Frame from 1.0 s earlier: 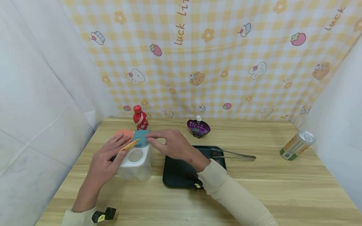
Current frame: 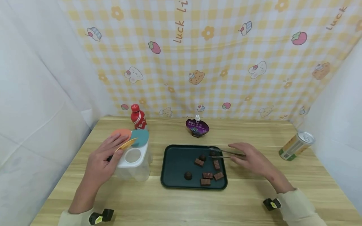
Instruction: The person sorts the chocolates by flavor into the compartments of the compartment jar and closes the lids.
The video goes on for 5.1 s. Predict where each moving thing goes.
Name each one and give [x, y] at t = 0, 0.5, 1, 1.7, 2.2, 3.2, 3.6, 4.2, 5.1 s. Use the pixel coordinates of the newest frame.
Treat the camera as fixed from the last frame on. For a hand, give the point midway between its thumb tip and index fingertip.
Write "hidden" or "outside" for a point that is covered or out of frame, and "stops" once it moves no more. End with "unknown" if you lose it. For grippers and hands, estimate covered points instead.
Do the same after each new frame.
metal tongs: [228, 154] [228, 154] [229, 151] [234, 152] [233, 153] [230, 150] [212, 142] [161, 146] [160, 149]
round dark chocolate: [213, 154] [213, 154] [213, 154] [213, 154] [213, 154] [210, 151] [189, 141] [139, 149] hidden
right hand: [228, 153] [232, 156] [233, 154] [238, 155] [237, 156] [237, 154] [219, 146] [174, 149] [170, 152]

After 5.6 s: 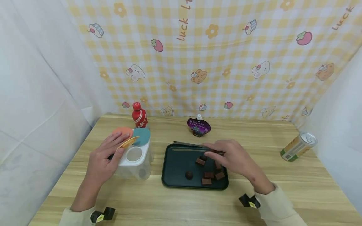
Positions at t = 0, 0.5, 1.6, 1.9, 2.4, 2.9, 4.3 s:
metal tongs: [196, 148] [222, 157] [222, 158] [221, 154] [190, 146] [162, 153] [190, 165]
round dark chocolate: [203, 158] [203, 158] [203, 156] [200, 153] [166, 143] [137, 152] hidden
right hand: [202, 152] [226, 160] [227, 162] [226, 157] [199, 151] [171, 157] [197, 167]

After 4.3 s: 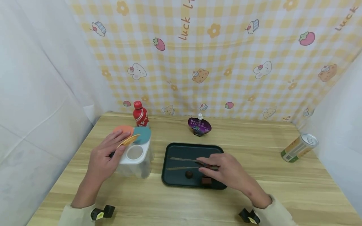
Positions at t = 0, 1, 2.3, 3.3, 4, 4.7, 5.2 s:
metal tongs: [191, 164] [206, 170] [188, 148] [160, 152] [165, 151] [229, 151] [237, 150]
round dark chocolate: [189, 174] [189, 173] [163, 145] hidden hidden hidden hidden
right hand: [197, 166] [213, 174] [194, 155] [165, 158] [172, 156] [231, 155] [236, 155]

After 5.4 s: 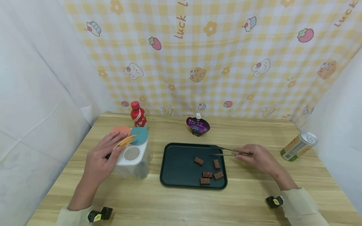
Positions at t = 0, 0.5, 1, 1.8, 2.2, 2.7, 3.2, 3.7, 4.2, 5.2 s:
left hand: [120, 142] [120, 142] [120, 142] [121, 143] [121, 144] [124, 150] [125, 150] [124, 151] [124, 152] [111, 143]
right hand: [234, 155] [235, 157] [223, 147] [140, 132] [131, 132] [130, 140] [130, 144] [130, 144] [130, 145] [120, 163]

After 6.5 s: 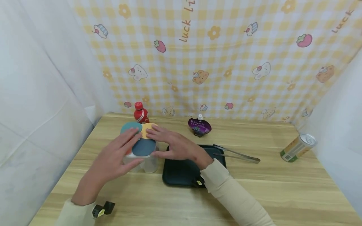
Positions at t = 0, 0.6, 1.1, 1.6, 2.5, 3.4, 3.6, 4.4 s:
metal tongs: [237, 155] [237, 155] [237, 155] [237, 155] [234, 153] [234, 149] [232, 152] [221, 162]
left hand: [138, 148] [138, 145] [137, 143] [134, 138] stops
right hand: [147, 146] [146, 144] [149, 139] [185, 140] [236, 154] [236, 156] [235, 159] [227, 165]

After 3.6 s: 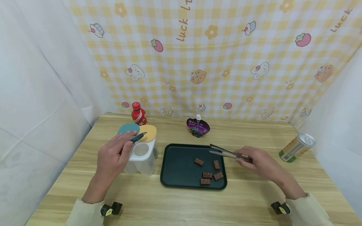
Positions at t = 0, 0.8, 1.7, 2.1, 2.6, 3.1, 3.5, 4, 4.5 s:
metal tongs: [230, 153] [218, 163] [204, 152] [181, 147] [168, 147] [168, 149] [181, 151] [215, 170] [223, 178]
rectangular brown chocolate: [199, 162] [199, 162] [182, 148] [156, 145] [143, 147] hidden hidden hidden hidden
right hand: [234, 159] [225, 166] [214, 157] [190, 153] [177, 154] [176, 154] [190, 155] [221, 173] [229, 181]

